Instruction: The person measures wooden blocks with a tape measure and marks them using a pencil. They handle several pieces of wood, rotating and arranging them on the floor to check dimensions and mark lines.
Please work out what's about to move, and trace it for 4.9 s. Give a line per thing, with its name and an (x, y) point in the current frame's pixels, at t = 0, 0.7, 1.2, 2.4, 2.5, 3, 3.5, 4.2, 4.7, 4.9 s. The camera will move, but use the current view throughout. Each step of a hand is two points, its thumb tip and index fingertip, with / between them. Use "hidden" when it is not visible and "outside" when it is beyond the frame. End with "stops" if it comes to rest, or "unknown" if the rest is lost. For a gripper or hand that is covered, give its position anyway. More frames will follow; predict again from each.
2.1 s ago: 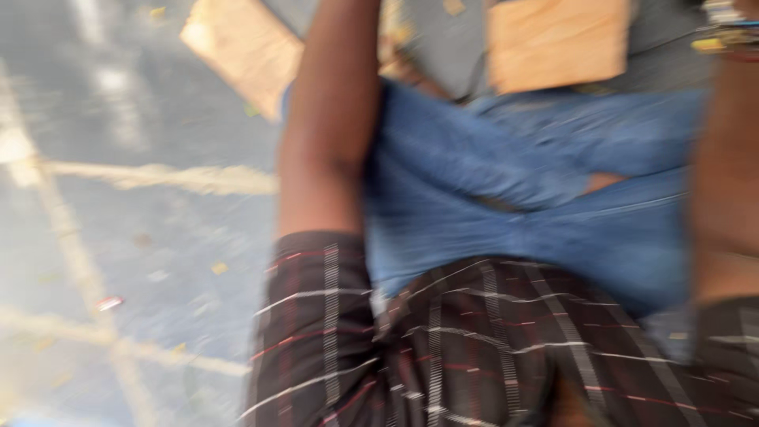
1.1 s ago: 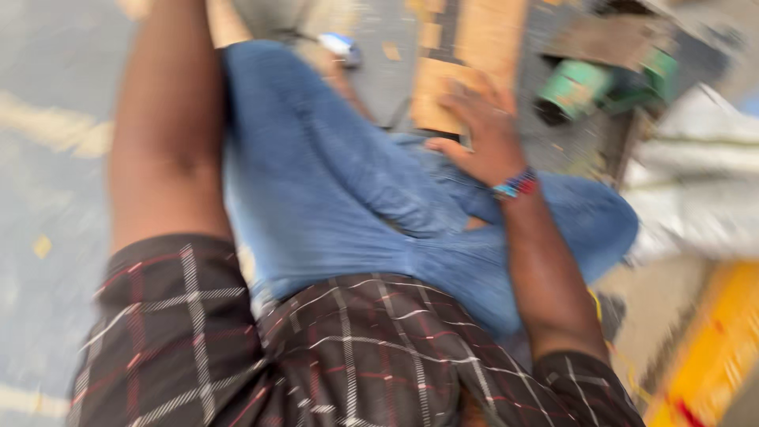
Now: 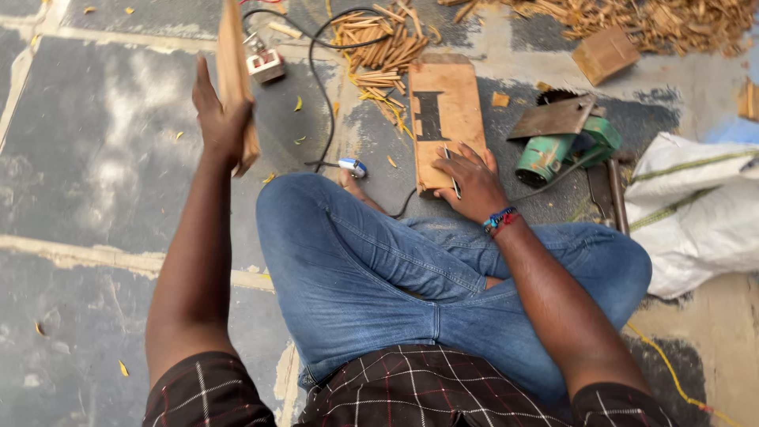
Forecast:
pale plywood board with a slit: (236, 81) (432, 119) (439, 109) (447, 95) (450, 95) (453, 98) (457, 105) (454, 111) stops
pencil: (452, 173) (494, 162) (474, 172) (476, 164) (475, 163) (472, 164) (472, 166) (466, 164) stops
left hand: (256, 102)/(192, 59) (385, 126)/(383, 112) (396, 130)/(377, 119) (391, 129)/(366, 100) (392, 128)/(370, 98) (390, 126)/(368, 99) (390, 128)/(371, 98) (386, 125)/(366, 95) stops
right hand: (435, 196)/(435, 164) (471, 175)/(478, 148) (450, 195)/(459, 159) (455, 185)/(462, 154) (454, 186)/(461, 155) (452, 183)/(461, 155) (454, 185)/(464, 157) (447, 183)/(459, 155) stops

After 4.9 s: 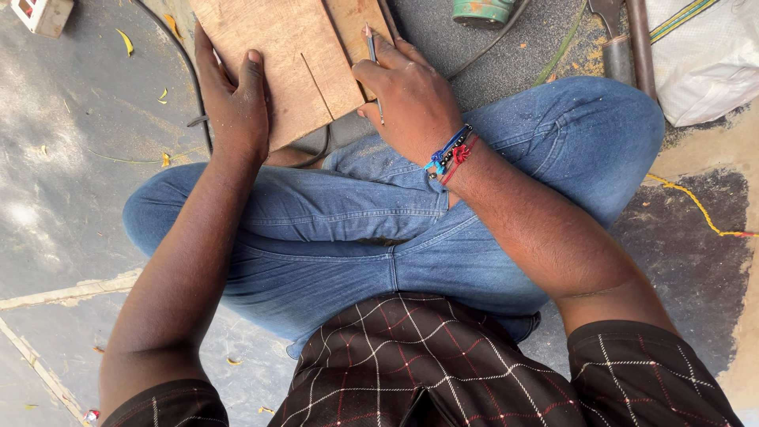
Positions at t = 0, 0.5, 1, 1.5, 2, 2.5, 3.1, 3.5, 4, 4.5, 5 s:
pale plywood board with a slit: (270, 28) (268, 28) (268, 27) (269, 25) (269, 28) (264, 14) (263, 14) (260, 10) (259, 10) (246, 33) (225, 52)
pencil: (376, 75) (374, 75) (374, 76) (376, 73) (376, 76) (375, 64) (374, 62) (375, 60) (377, 62) (357, 56) (385, 83)
left hand: (253, 58)/(201, 21) (250, 57)/(199, 22) (252, 56)/(201, 21) (253, 54)/(203, 23) (256, 53)/(205, 20) (257, 55)/(212, 19) (259, 52)/(212, 18) (257, 49)/(211, 14) (265, 46)/outside (276, 52)/(239, 2) (332, 57)/outside
right hand: (361, 113)/(358, 70) (360, 113)/(357, 69) (360, 111)/(357, 69) (361, 111)/(360, 67) (361, 113)/(361, 71) (353, 110)/(361, 73) (353, 108)/(362, 71) (354, 106)/(363, 70) (356, 108)/(353, 44) (363, 112)/(339, 62) (362, 87)/(342, 48)

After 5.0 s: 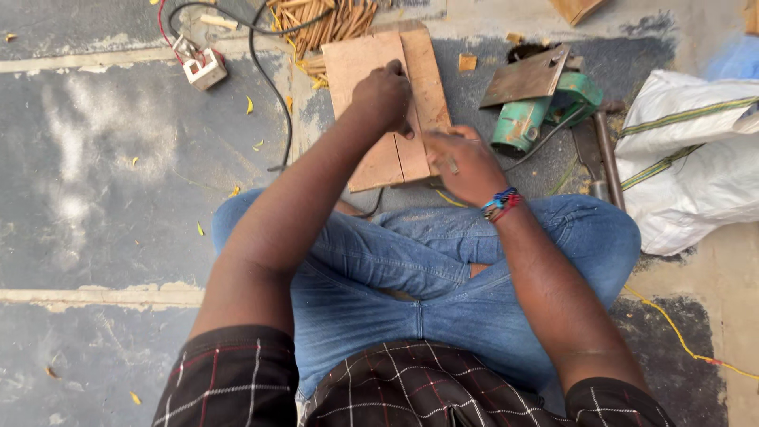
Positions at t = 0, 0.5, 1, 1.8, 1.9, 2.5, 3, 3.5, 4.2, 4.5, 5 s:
pale plywood board with a slit: (375, 110) (367, 107) (350, 101) (350, 101) (350, 101) (350, 101) (348, 108) (286, 80) (190, 183) (182, 190) (182, 190)
pencil: (451, 161) (467, 48) (441, 35) (454, 30) (454, 46) (476, 141) (496, 122) (501, 122) (495, 125) (497, 131) (492, 120)
white and blue tape measure: hidden hidden (297, 162) (297, 162) (297, 162) (297, 162) (297, 162) (297, 162) (297, 162) (297, 162) (324, 157)
left hand: (406, 140)/(398, 90) (413, 137)/(405, 85) (423, 141)/(416, 87) (420, 108)/(427, 54) (418, 104)/(414, 52) (430, 93)/(425, 41) (405, 187)/(427, 117) (306, 131)/(325, 83) (252, 212)/(241, 188) (260, 143)/(250, 122) (351, 141)/(348, 122)
right hand: (434, 160)/(426, 133) (457, 42)/(457, 44) (429, 39)/(432, 39) (432, 29)/(437, 34) (436, 49)/(437, 53) (459, 147)/(464, 150) (478, 119)/(484, 120) (481, 119)/(477, 118) (479, 128)/(475, 126) (481, 128)/(473, 131) (475, 120)/(472, 124)

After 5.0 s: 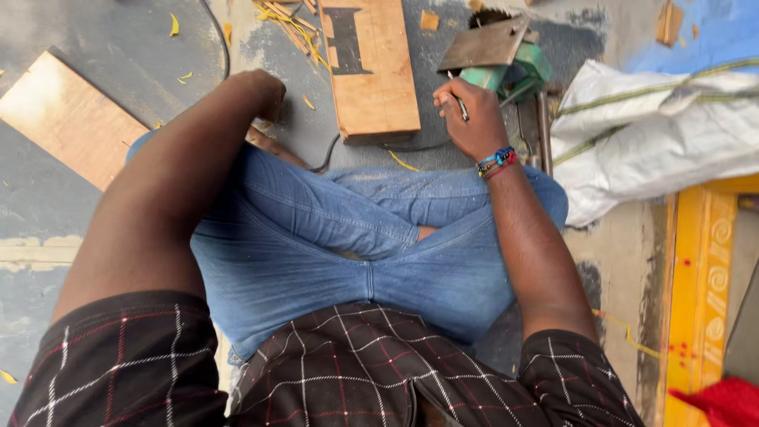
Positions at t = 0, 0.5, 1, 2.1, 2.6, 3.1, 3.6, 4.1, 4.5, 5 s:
pencil: (459, 98) (419, 105) (424, 10) (405, 33) (404, 28) (401, 31) (398, 32) outside hidden hidden
white and blue tape measure: (310, 103) (380, 96) outside outside outside outside (290, 2) outside (324, 14) (340, 71)
left hand: (300, 104)/(297, 84) (375, 101)/(383, 62) outside (281, 13)/(286, 13) (281, 13)/(282, 8) (280, 14)/(283, 9) (280, 16)/(284, 12) outside/(282, 4) (349, 20)/(341, 8) (349, 47)/(350, 36)
right hand: (445, 96)/(440, 101) (396, 106)/(396, 92) outside (384, 16)/(392, 11) (381, 12)/(389, 7) (381, 13)/(391, 8) (381, 13)/(388, 8) outside outside (447, 71)/(443, 43)

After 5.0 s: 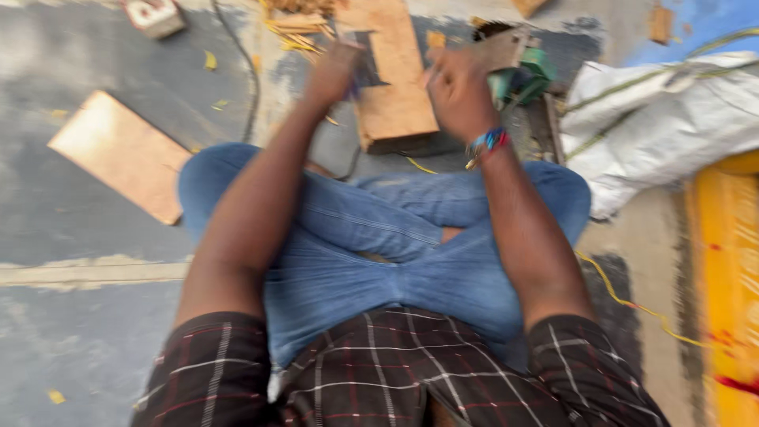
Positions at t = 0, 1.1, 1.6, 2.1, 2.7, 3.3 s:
plywood board with black marking: (387, 65) (389, 82) outside (377, 14) (409, 57) (406, 62)
white and blue tape measure: (351, 83) (297, 132) stops
green circular saw: (515, 66) (484, 87) (488, 86) (489, 80) (482, 81) (481, 79)
left hand: (355, 63)/(355, 54) (391, 161)/(403, 113) (290, 24)/(286, 6) (325, 30)/(322, 7) (404, 119)/(409, 85) (404, 141)/(409, 97)
right hand: (446, 70)/(439, 47) (545, 72)/(519, 82) (551, 79)/(528, 79) (548, 73)/(527, 72) (538, 74)/(524, 74) (518, 56)/(518, 55)

